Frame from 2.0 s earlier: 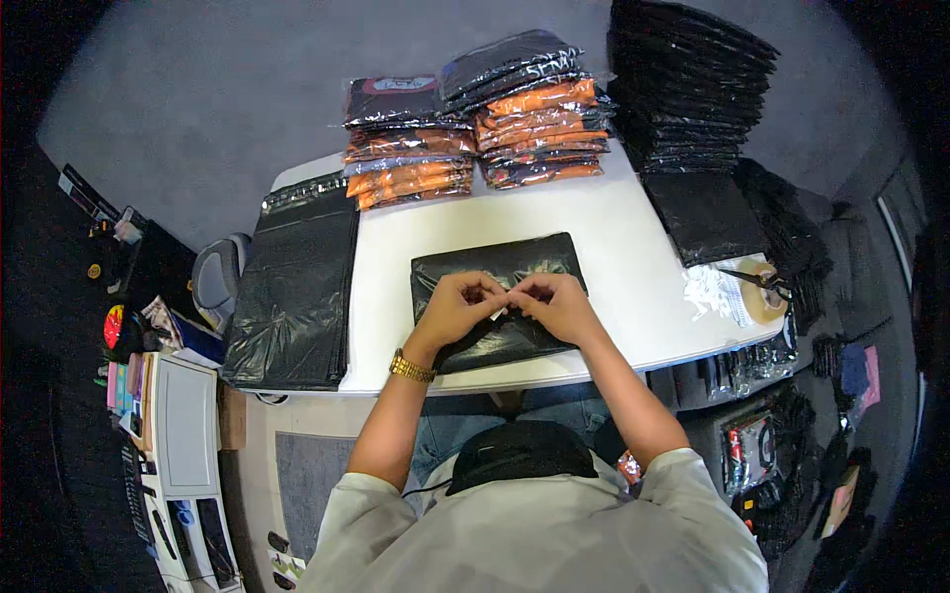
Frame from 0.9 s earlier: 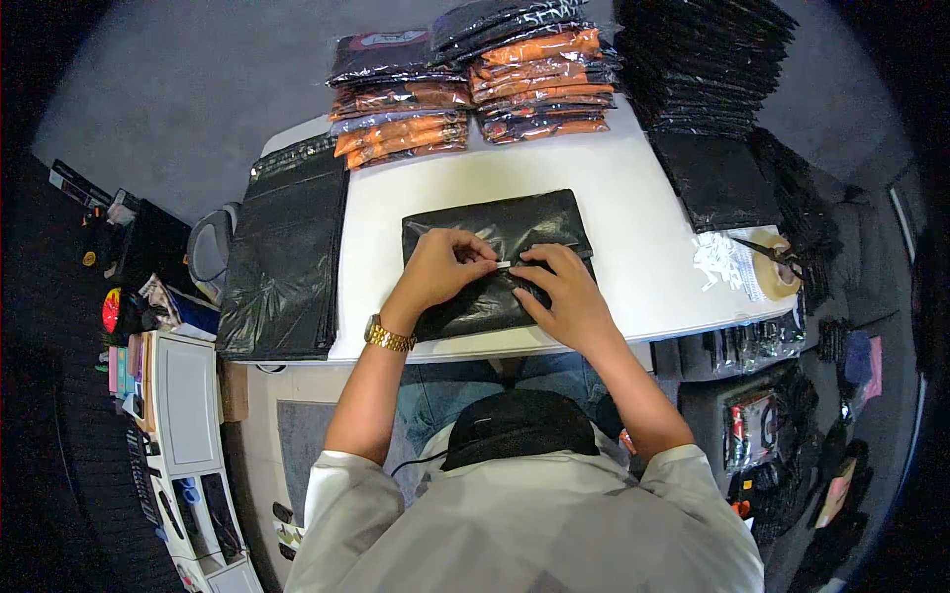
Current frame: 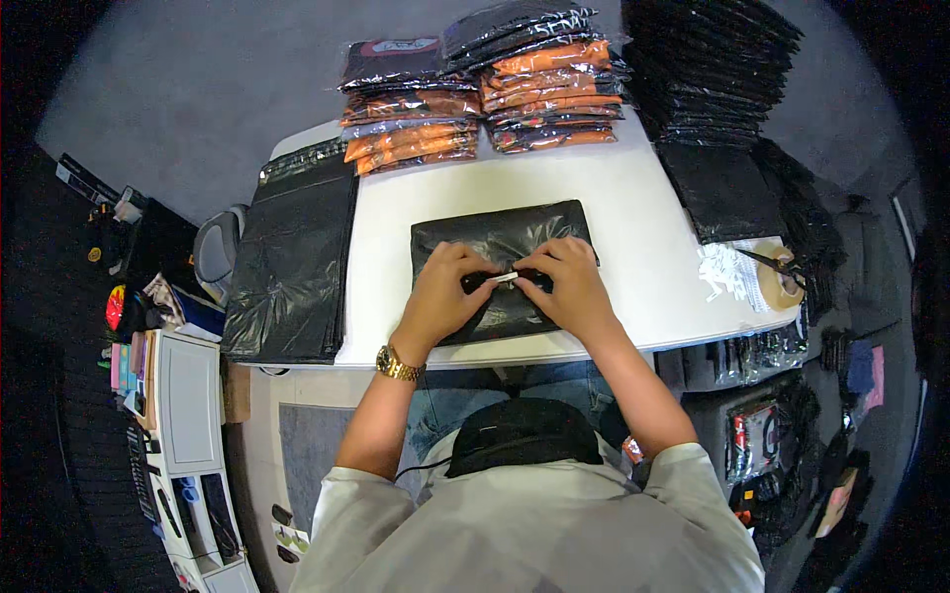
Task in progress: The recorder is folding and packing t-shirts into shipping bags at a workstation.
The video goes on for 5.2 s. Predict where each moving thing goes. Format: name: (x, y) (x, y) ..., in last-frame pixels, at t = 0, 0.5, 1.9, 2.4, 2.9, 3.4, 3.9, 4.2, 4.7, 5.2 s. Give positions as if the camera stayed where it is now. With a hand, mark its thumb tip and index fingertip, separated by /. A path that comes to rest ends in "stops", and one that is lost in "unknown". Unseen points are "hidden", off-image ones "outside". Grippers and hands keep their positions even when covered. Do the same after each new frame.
strip of clear tape: hidden hidden hidden hidden (715, 333) (732, 333) (727, 331) (715, 333) (552, 290) (508, 288)
left hand: (492, 284)/(492, 270) (486, 286)/(484, 273) (482, 284)/(479, 274) (467, 277)/(454, 292) (704, 323)/(696, 318) (728, 327)/(737, 322) (717, 336)/(723, 327) (657, 298)/(669, 286) (513, 314)/(532, 280) (469, 290)/(480, 271)
right hand: (524, 282)/(524, 267) (523, 283)/(524, 271) (525, 282)/(528, 268) (575, 303)/(584, 305) (725, 341)/(731, 340) (718, 348)/(744, 340) (713, 356)/(743, 339) (728, 344)/(738, 332) (567, 296)/(565, 292) (526, 297)/(527, 298)

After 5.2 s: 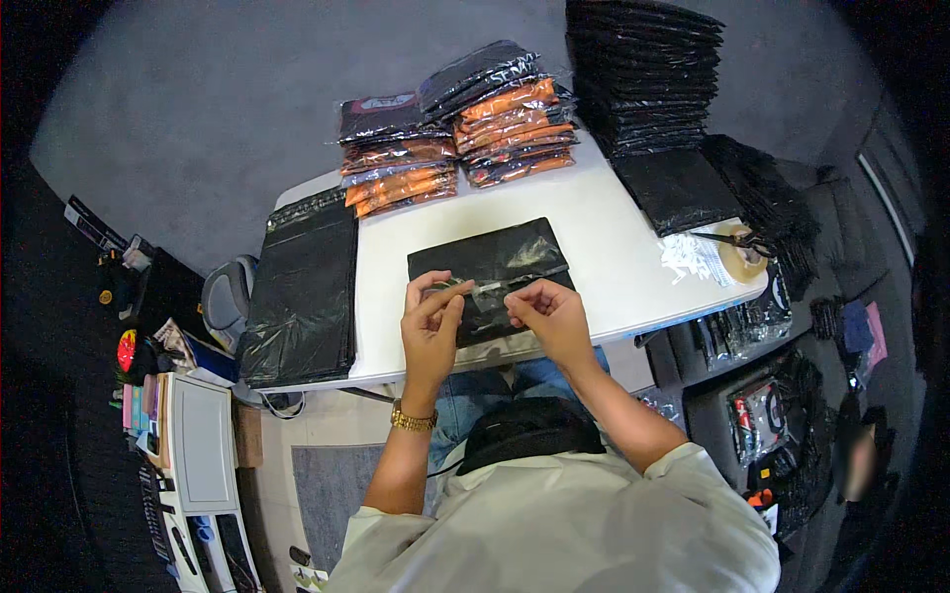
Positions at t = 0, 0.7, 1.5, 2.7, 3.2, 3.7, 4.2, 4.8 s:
left hand: (459, 297)/(466, 281) (490, 306)/(475, 280) (479, 279)/(475, 280) (471, 282)/(466, 280) (480, 280)/(470, 282) stops

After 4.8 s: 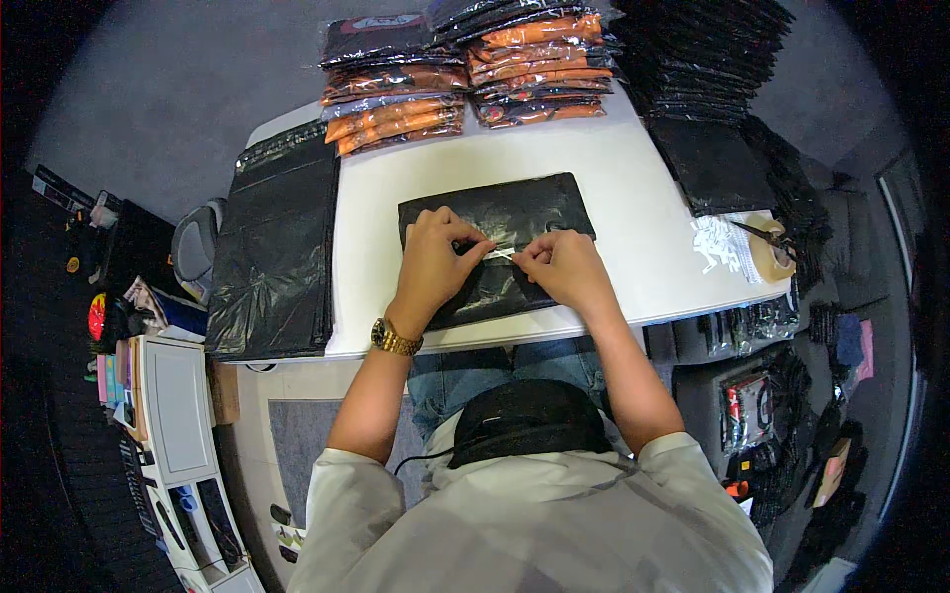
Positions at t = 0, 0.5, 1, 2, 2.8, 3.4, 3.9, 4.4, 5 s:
left hand: (487, 248)/(478, 242) (489, 250)/(479, 243) (488, 252)/(477, 244) (515, 289)/(498, 243) (527, 301)/(514, 257) (521, 248)/(499, 199) (494, 234)/(464, 190) (427, 242)/(399, 215) (419, 237)/(398, 262)
right hand: (518, 258)/(530, 263) (516, 260)/(532, 262) (513, 264)/(527, 265) (514, 258)/(525, 264) (552, 246)/(563, 248) (525, 239)/(522, 203) (521, 230)/(527, 187) (566, 219)/(576, 193) (577, 222)/(578, 205)

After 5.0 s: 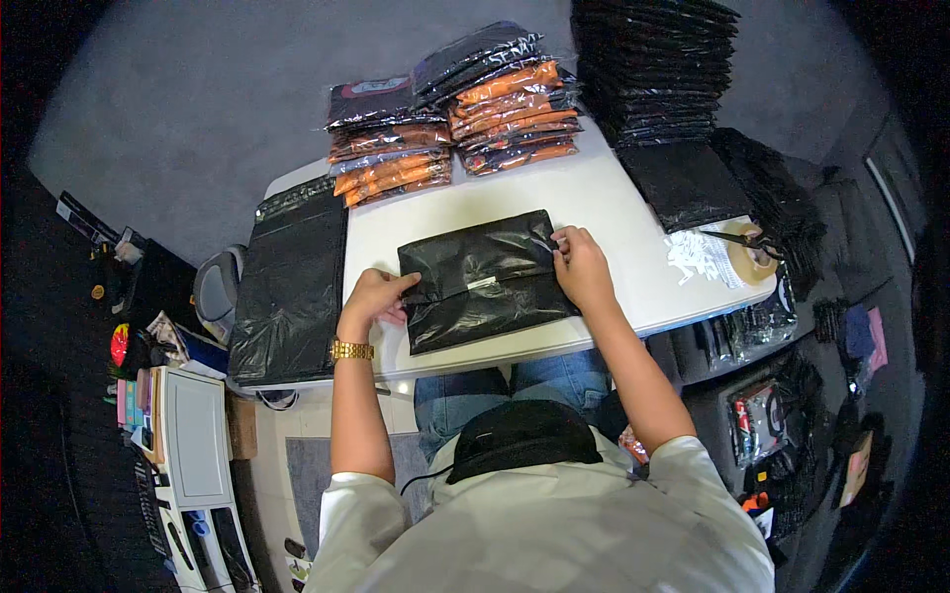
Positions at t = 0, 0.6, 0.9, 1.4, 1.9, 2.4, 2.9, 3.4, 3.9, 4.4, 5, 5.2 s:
packed black mailer bag: (487, 280) (426, 271) (375, 237) (526, 278) (516, 280) (517, 282) (487, 286) stops
small white paper label: (481, 283) (437, 270) hidden hidden hidden hidden hidden hidden hidden hidden hidden hidden
left hand: (419, 276)/(401, 298) (351, 230)/(359, 233) (395, 166)/(371, 197) (536, 241)/(518, 252) (480, 280)/(463, 242) (443, 230)/(435, 237) (404, 220)/(401, 239) (407, 291)/(396, 274) (401, 294)/(396, 280) (393, 307)/(390, 303) (481, 303)/(458, 261) (481, 286)/(457, 246)
right hand: (559, 253)/(558, 237) (554, 252)/(557, 230) (556, 247)/(558, 228) (581, 240)/(589, 220) (554, 260)/(557, 227) (566, 216)/(573, 214) (540, 219)/(545, 207) (560, 255)/(568, 240) (565, 253)/(571, 218) (575, 272)/(583, 239) (515, 308)/(523, 261) (529, 292)/(539, 250)

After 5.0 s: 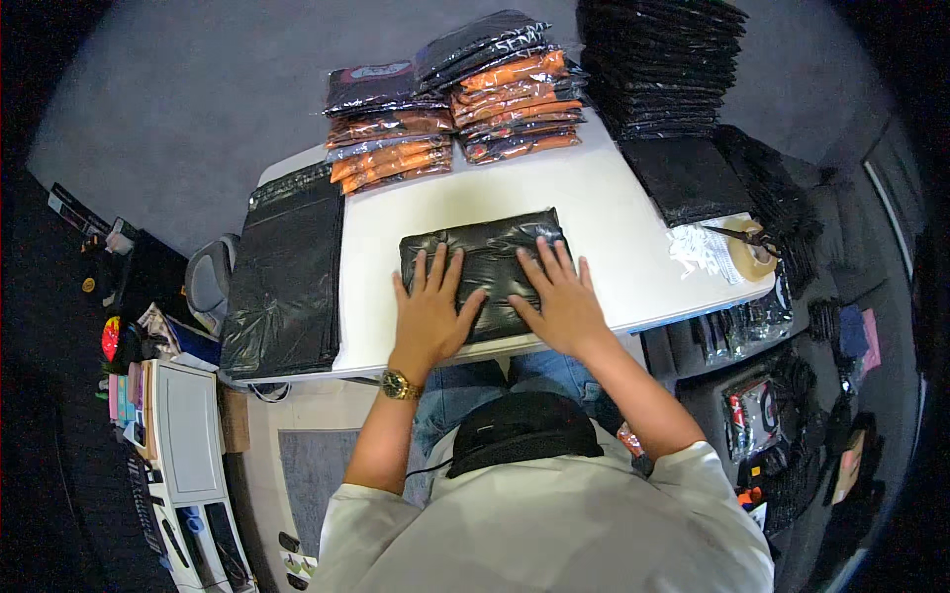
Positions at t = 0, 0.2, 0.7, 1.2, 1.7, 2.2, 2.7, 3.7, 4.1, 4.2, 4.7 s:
packed black mailer bag: (488, 276) (488, 276) (488, 276) (485, 278) (484, 282) (531, 224) (671, 173) (666, 183) (670, 181) (688, 184) (687, 173)
left hand: (480, 294)/(457, 252) (480, 277)/(456, 236) (449, 258)/(429, 227) (406, 264)/(396, 272) (414, 264)/(422, 269) (443, 204)/(457, 203) (611, 152)/(618, 153) (628, 171)/(621, 172) (632, 179)/(617, 169) (635, 181)/(628, 176) (497, 212)/(490, 241)
right hand: (515, 299)/(524, 252) (529, 284)/(540, 241) (519, 250)/(530, 214) (550, 246)/(568, 239) (550, 245)/(560, 250) (598, 182)/(610, 181) (708, 144)/(711, 136) (707, 163)/(706, 159) (709, 167)/(710, 167) (715, 168)/(721, 159) (601, 239)/(590, 209)

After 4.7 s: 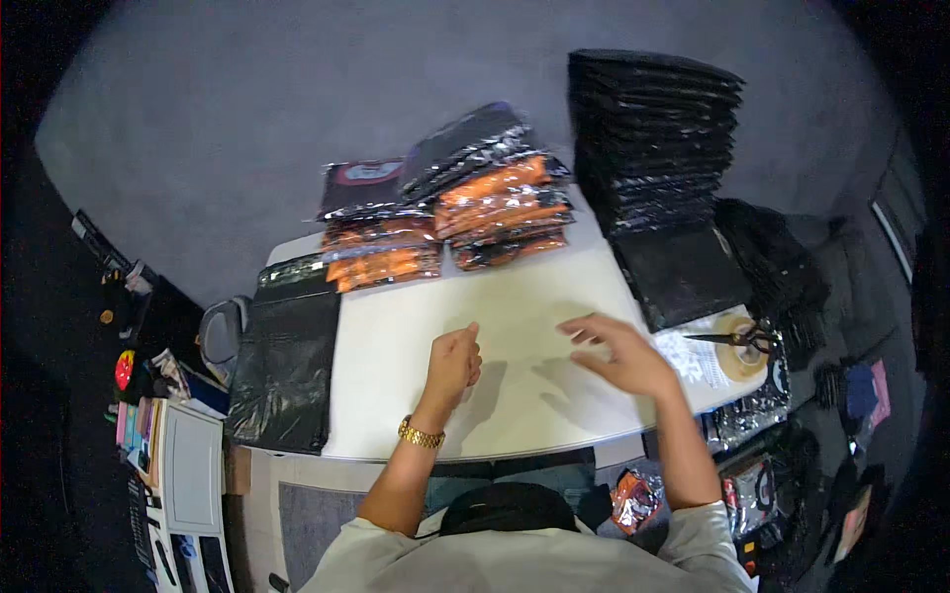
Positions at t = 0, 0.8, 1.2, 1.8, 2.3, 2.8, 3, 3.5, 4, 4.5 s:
empty black mailer bag: (287, 353) (280, 360) (282, 363) (282, 364) (283, 363) (280, 363) (262, 358) (295, 378) (432, 368) (461, 371)
left hand: (475, 327)/(467, 355) (322, 400)/(316, 393) (324, 407)/(313, 401) (314, 410)/(312, 409) (310, 409)/(310, 408) (298, 406)/(298, 407) (272, 403)/(273, 406) (355, 376)/(366, 382) (445, 398)/(433, 367) (468, 414)/(450, 371)
right hand: (573, 359)/(565, 327) (348, 407)/(339, 390) (348, 414)/(331, 392) (350, 425)/(332, 404) (349, 424)/(331, 402) (348, 425)/(328, 407) (348, 424)/(327, 407) (382, 467)/(372, 413) (531, 326)/(546, 332) (564, 299)/(579, 307)

